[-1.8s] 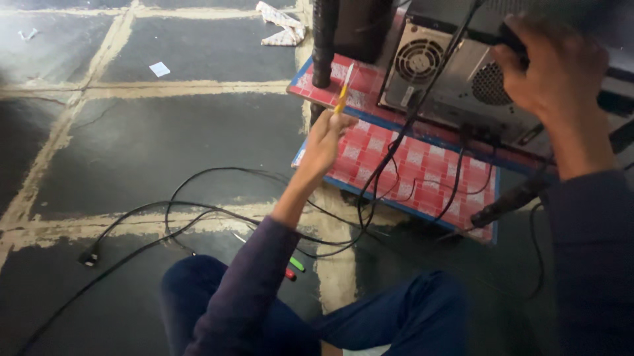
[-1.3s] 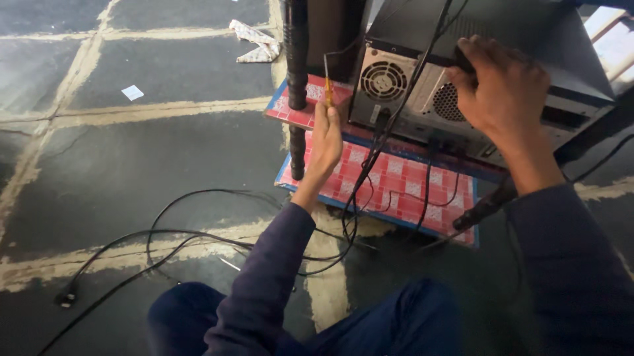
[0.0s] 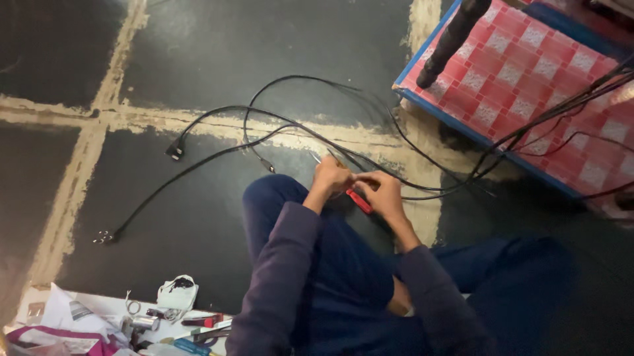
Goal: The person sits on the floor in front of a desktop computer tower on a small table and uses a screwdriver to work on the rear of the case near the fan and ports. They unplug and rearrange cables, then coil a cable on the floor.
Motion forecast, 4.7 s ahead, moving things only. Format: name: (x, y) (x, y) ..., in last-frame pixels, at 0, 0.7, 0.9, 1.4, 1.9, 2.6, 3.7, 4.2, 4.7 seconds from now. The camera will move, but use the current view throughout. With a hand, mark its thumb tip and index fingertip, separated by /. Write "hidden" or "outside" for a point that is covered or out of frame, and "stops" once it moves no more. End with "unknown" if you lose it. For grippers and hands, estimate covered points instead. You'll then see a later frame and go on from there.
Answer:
yellow-handled screwdriver: hidden (335, 201) (320, 180) (332, 178) stops
bunch of long black power cables: (357, 156) (357, 156) (394, 173) (447, 177) (427, 160) (358, 115) (388, 146) (413, 148) (424, 151)
left hand: (353, 175)/(343, 176) (346, 171)/(341, 161) (359, 180)/(361, 168) (407, 185)/(420, 148) (402, 163)/(410, 151) (226, 62)/(223, 59) (423, 175)/(431, 137) (451, 155)/(447, 150) (463, 160)/(460, 148)
right hand: (359, 183)/(360, 173) (358, 194)/(362, 185) (379, 194)/(381, 185) (449, 166)/(449, 166) (456, 160)/(446, 163) (447, 157)/(443, 158) (436, 151)/(438, 144) (531, 162)/(560, 166) (530, 160)/(526, 164)

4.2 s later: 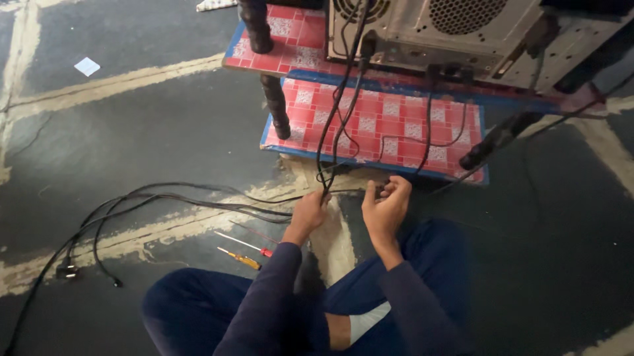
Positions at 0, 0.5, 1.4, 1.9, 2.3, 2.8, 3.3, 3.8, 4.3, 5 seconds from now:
bunch of long black power cables: (277, 210) (281, 210) (282, 184) stops
left hand: (329, 197)/(326, 193) (337, 197)/(331, 189) (342, 166)/(323, 165) unknown
right hand: (371, 182)/(390, 177) (370, 182)/(370, 184) (378, 176)/(388, 168) outside outside outside outside outside outside outside

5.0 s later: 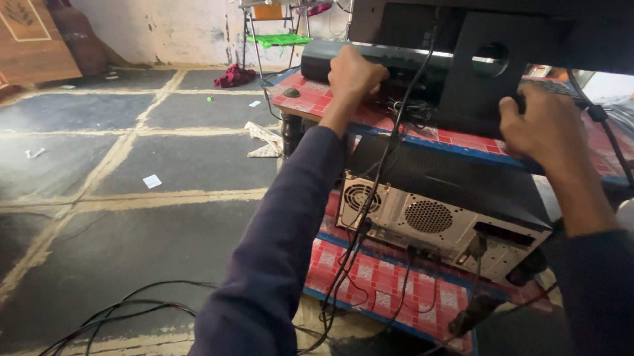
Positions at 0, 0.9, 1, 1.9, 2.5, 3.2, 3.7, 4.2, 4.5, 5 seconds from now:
black soundbar speaker: (411, 73) (424, 78) (411, 71) (380, 61) (379, 60) (376, 60) (402, 75) stops
thin coiled black cable with white tie: (408, 110) (408, 110) (408, 110) (386, 101) (386, 100) (391, 101) (397, 114) (398, 118) (426, 134) (435, 217)
left hand: (384, 70)/(366, 72) (326, 62)/(327, 33) (324, 69)/(327, 39) (323, 58)/(320, 37) (323, 57)/(319, 32) (323, 55)/(319, 33) (372, 52)/(368, 48) (380, 63)/(380, 61) (382, 75)/(385, 67) (330, 180)/(331, 166)
right hand: (504, 103)/(521, 95) (462, 70)/(463, 66) (418, 69)/(422, 62) (385, 81)/(391, 73) (386, 79)/(393, 74) (383, 60)/(390, 52) (390, 59)/(391, 48) (412, 112)/(413, 96) (426, 136)/(431, 120) (433, 211)/(447, 189)

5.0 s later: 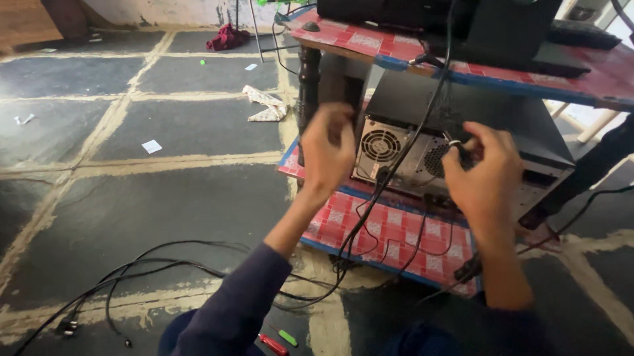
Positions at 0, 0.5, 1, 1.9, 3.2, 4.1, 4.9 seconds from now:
thin coiled black cable with white tie: (456, 146) (436, 129) (454, 140) (361, 136) (263, 237) (285, 243) (313, 247)
left hand: (346, 120)/(348, 104) (417, 136)/(412, 132) (403, 123)/(404, 119) (362, 143)/(360, 113) (256, 213)/(264, 209) (277, 224)/(277, 220) (301, 240)/(303, 238)
right hand: (451, 146)/(466, 122) (426, 117)/(433, 103) (483, 107)/(484, 110) (375, 144)/(366, 125) (330, 162)/(334, 164) (332, 187)/(334, 196) (300, 251)/(305, 241)

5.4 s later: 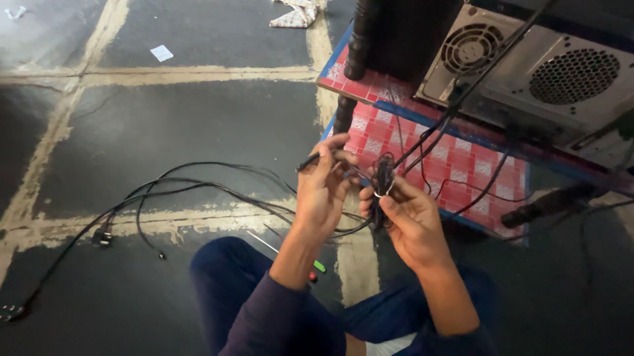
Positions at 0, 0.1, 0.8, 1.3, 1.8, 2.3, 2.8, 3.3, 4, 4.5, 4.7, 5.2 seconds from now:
thin coiled black cable with white tie: (382, 188) (390, 187) (407, 195) (406, 193) (354, 195) (346, 201) (333, 212) (324, 220) (328, 228) stops
left hand: (323, 149)/(342, 140) (330, 150)/(338, 136) (337, 159)/(345, 163) (354, 180)/(343, 153) (345, 192)/(350, 182) (340, 198)/(340, 186) (330, 208)/(329, 203) (321, 216)/(321, 209) (326, 225)/(326, 215) (326, 228)/(324, 216) stops
right hand: (385, 197)/(375, 176) (390, 196)/(382, 177) (411, 200)/(409, 188) (407, 201)/(410, 192) (377, 201)/(372, 190) (358, 195)/(354, 193) (340, 208)/(338, 206) (341, 215)/(337, 210) (344, 230)/(337, 223) (338, 225)/(339, 227) (335, 233)/(339, 232) (346, 229)/(342, 223)

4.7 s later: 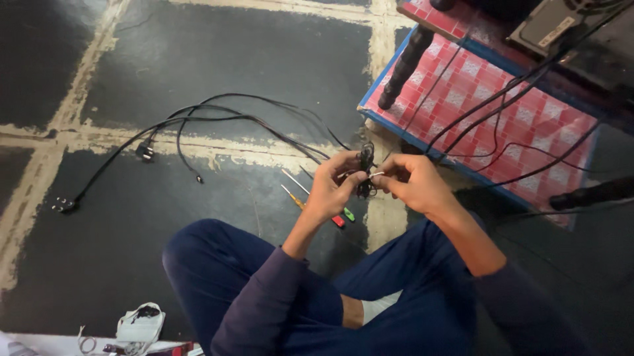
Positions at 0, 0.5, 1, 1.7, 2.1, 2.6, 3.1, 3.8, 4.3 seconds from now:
right hand: (373, 180)/(377, 180) (389, 176)/(385, 168) (378, 181)/(378, 178) (382, 177)/(374, 178) (376, 185)/(378, 183) (385, 180)/(383, 173) (374, 184)/(376, 182) (377, 177)/(374, 174) (377, 188)/(377, 180)

